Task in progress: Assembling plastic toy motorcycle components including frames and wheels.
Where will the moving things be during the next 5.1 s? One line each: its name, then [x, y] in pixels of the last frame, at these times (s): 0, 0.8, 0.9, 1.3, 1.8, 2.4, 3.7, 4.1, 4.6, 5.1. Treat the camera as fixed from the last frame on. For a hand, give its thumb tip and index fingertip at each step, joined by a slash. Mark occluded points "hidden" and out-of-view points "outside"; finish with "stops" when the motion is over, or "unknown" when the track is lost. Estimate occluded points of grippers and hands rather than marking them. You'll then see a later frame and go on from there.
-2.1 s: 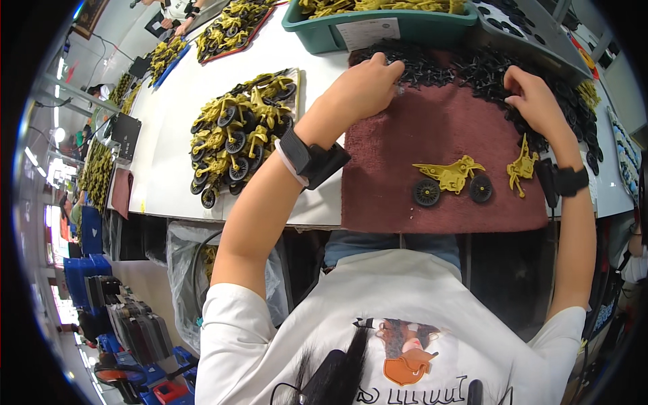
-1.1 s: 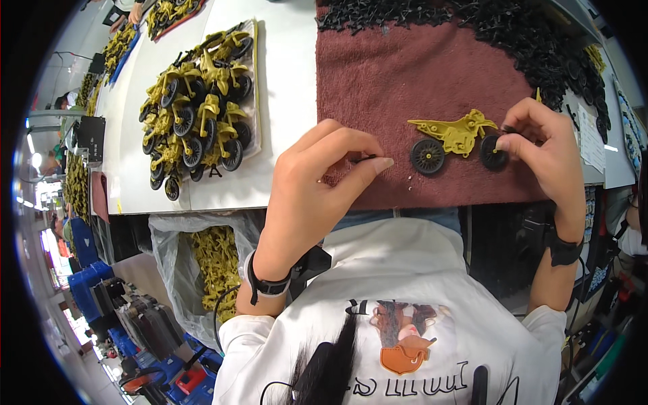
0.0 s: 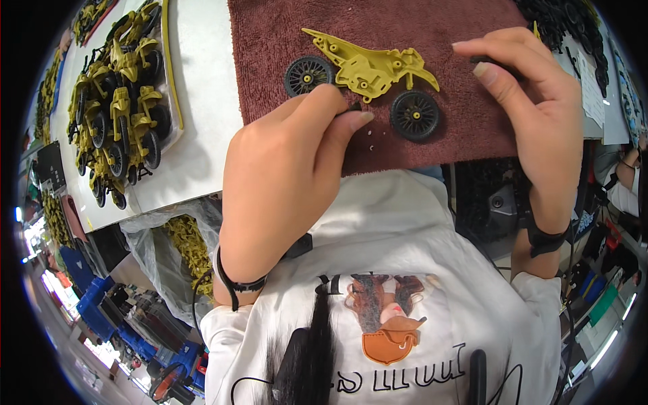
yellow toy motorcycle frame with wheels: [367, 71] [376, 68] [368, 69] [369, 67] [376, 74] [389, 69] [383, 83] [387, 86] [380, 90] [381, 113]
yellow motorcycle frame half: [536, 30] [536, 30] [536, 30] [536, 30] [536, 30] [496, 102] [385, 68] [391, 72] [383, 87] [382, 124]
black toy handlebar: [486, 62] [424, 26] [405, 25] [404, 41] [404, 36] [404, 36] [407, 32] [405, 31] [426, 47] [473, 125]
small black kickstand: [355, 106] [382, 103] [382, 104] [381, 109] [381, 116] [395, 116] [398, 110] [396, 113] hidden hidden
left hand: [346, 117]/[336, 117] [375, 110]/[353, 123] [368, 110]/[346, 123] [369, 110]/[348, 122] [389, 127]/[355, 137] [390, 64]/outside [353, 92]/[366, 42] [360, 101]/[376, 50] [358, 116]/[342, 69] [376, 144]/[339, 79]
right hand: [478, 73]/[466, 53] [428, 46]/[418, 16] [411, 39]/[400, 20] [393, 54]/[400, 32] [487, 32]/[494, 14] [532, 129]/[516, 106] [426, 74]/[426, 47] [437, 72]/[431, 44] [421, 91]/[478, 10] [411, 180]/[437, 84]

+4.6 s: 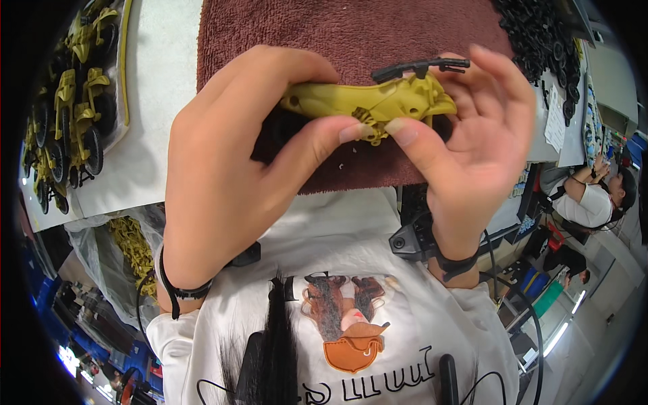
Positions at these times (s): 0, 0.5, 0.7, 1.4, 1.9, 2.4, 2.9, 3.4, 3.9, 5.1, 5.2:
yellow toy motorcycle frame with wheels: [364, 109] [374, 146] [383, 157] [407, 197] [393, 193] [383, 127] [410, 138] hidden hidden hidden hidden
yellow motorcycle frame half: [364, 103] [373, 157] [382, 168] [404, 206] [390, 203] [384, 139] [410, 152] hidden hidden hidden hidden
black toy handlebar: [420, 68] [461, 166] [474, 167] [423, 221] [365, 201] [475, 111] hidden hidden hidden hidden hidden
left hand: [331, 132]/[322, 76] [377, 192]/[325, 93] [385, 201]/[336, 102] [360, 198]/[364, 153] [338, 188]/[355, 148] [358, 188]/[315, 95] [348, 204]/[335, 122] unknown
right hand: [408, 116]/[490, 48] [394, 218]/[432, 116] [401, 238]/[439, 129] [407, 294]/[457, 176] [382, 240]/[409, 168] [449, 164]/[436, 89] [396, 199]/[423, 126] [410, 166]/[423, 122] [395, 138]/[394, 126] [450, 172]/[458, 164] [479, 165]/[486, 157]

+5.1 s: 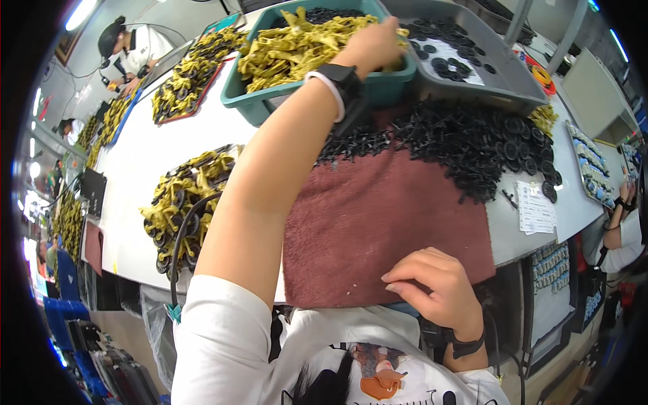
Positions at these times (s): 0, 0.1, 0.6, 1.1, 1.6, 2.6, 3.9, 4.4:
yellow motorcycle frame half: hidden [390, 40] [448, 230] [367, 282] [301, 223] [314, 231] stops
yellow motorcycle frame half: hidden [394, 46] [460, 237] [374, 279] [361, 270] [324, 263] stops
yellow motorcycle frame half: hidden hidden hidden hidden hidden hidden [366, 313] [376, 215]
yellow motorcycle frame half: hidden hidden hidden hidden hidden hidden [337, 292] [319, 248]
left hand: [411, 53]/[388, 32] [389, 45]/[378, 35] [456, 196]/[485, 159] [389, 287]/[386, 279] [283, 216]/[280, 205] [327, 59]/[300, 50] [328, 293]/[339, 293] [306, 262]/[296, 251]
right hand: [394, 285]/[394, 280] [421, 279]/[421, 273] [467, 248]/[488, 189] [368, 311]/[382, 294] [397, 275]/[396, 262] [406, 266]/[410, 257] [390, 312]/[398, 309] [393, 228]/[399, 213]

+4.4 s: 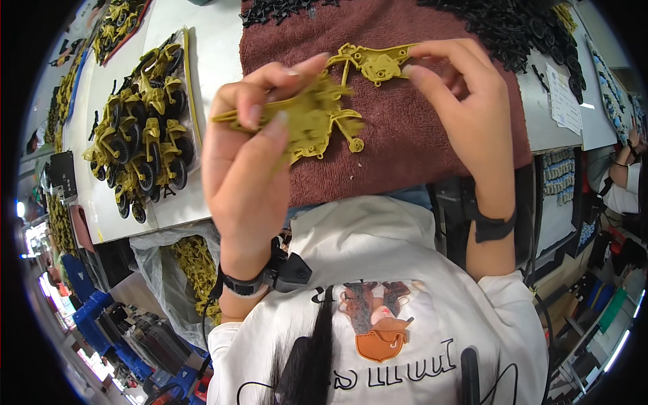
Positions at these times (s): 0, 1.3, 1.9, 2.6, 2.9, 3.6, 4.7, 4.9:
yellow motorcycle frame half: [299, 113] [390, 122] stops
yellow motorcycle frame half: hidden hidden [455, 86] [418, 197] [428, 198] [463, 67] stops
yellow motorcycle frame half: hidden hidden [465, 96] [412, 200] [417, 198] [435, 126] [464, 116] [464, 116]
left hand: [278, 133]/[256, 115] outside [447, 55]/[447, 42] [439, 250]/[424, 206] [413, 265]/[440, 198] [434, 141]/[440, 95] outside outside
right hand: [407, 81]/[413, 62] [475, 115]/[480, 100] [517, 121]/[534, 57] [450, 241]/[460, 225] [479, 225]/[492, 211] [482, 129]/[467, 88] [497, 113]/[506, 103] [511, 117]/[517, 111]

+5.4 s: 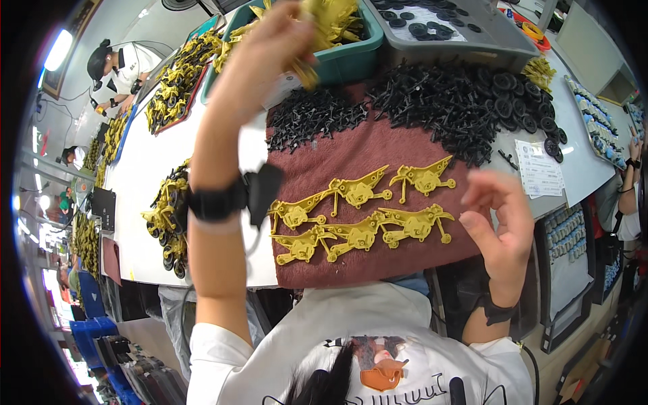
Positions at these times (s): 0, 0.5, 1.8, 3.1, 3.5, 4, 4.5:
yellow motorcycle frame half: [329, 25] [405, 282] [477, 177] stops
yellow motorcycle frame half: [319, 35] [393, 291] [402, 242] [472, 215] stops
black spoked toy wheel: hidden hidden hidden [546, 164] [546, 165] [502, 222] [498, 224]
black spoked toy wheel: hidden hidden hidden hidden hidden [428, 233] [439, 223]
left hand: [313, 28]/[309, 25] [417, 325]/[396, 282] [384, 258]/[380, 237] [503, 111]/[505, 98] [519, 151]/[525, 127] [419, 242]/[435, 220] [429, 235]/[444, 208]
right hand: [457, 221]/[468, 191] [404, 315]/[414, 301] [487, 205]/[491, 184] [540, 172]/[546, 164] [545, 178]/[552, 163] [498, 237]/[508, 210] [492, 238]/[501, 213]

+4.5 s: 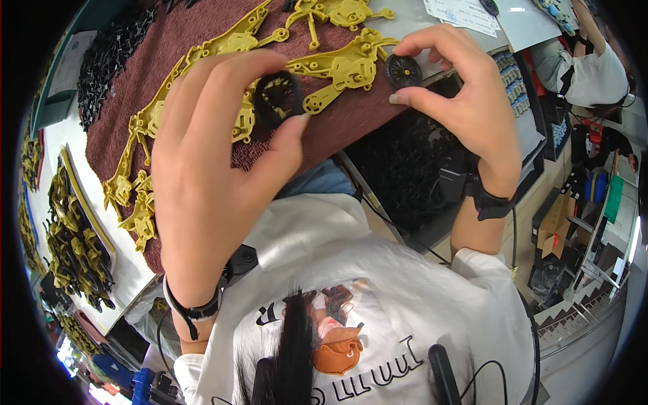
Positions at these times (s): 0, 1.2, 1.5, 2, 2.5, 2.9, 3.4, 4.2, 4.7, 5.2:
black spoked toy wheel: [278, 97] [316, 103] [316, 103] [316, 103] [316, 103] [316, 103] [316, 103] [316, 103] [316, 103] hidden
black spoked toy wheel: hidden [475, 22] [500, 47] [387, 87] [304, 116] [317, 120] [322, 115] [306, 125] [306, 125] hidden
black spoked toy wheel: hidden hidden hidden [187, 52] [155, 197] [178, 184] [217, 162] [215, 174] [215, 174] hidden
left hand: [273, 124]/[274, 69] outside outside [194, 87]/[191, 15] [170, 204]/[147, 175] [189, 193]/[169, 161] [230, 180]/[203, 146] outside outside [189, 12]/outside
right hand: [402, 96]/[405, 54] [473, 25]/[470, 11] [495, 49]/[498, 34] [395, 116]/[386, 60] [298, 146]/[277, 109] [312, 146]/[285, 114] [320, 143]/[293, 111] outside [459, 7]/outside [447, 21]/outside

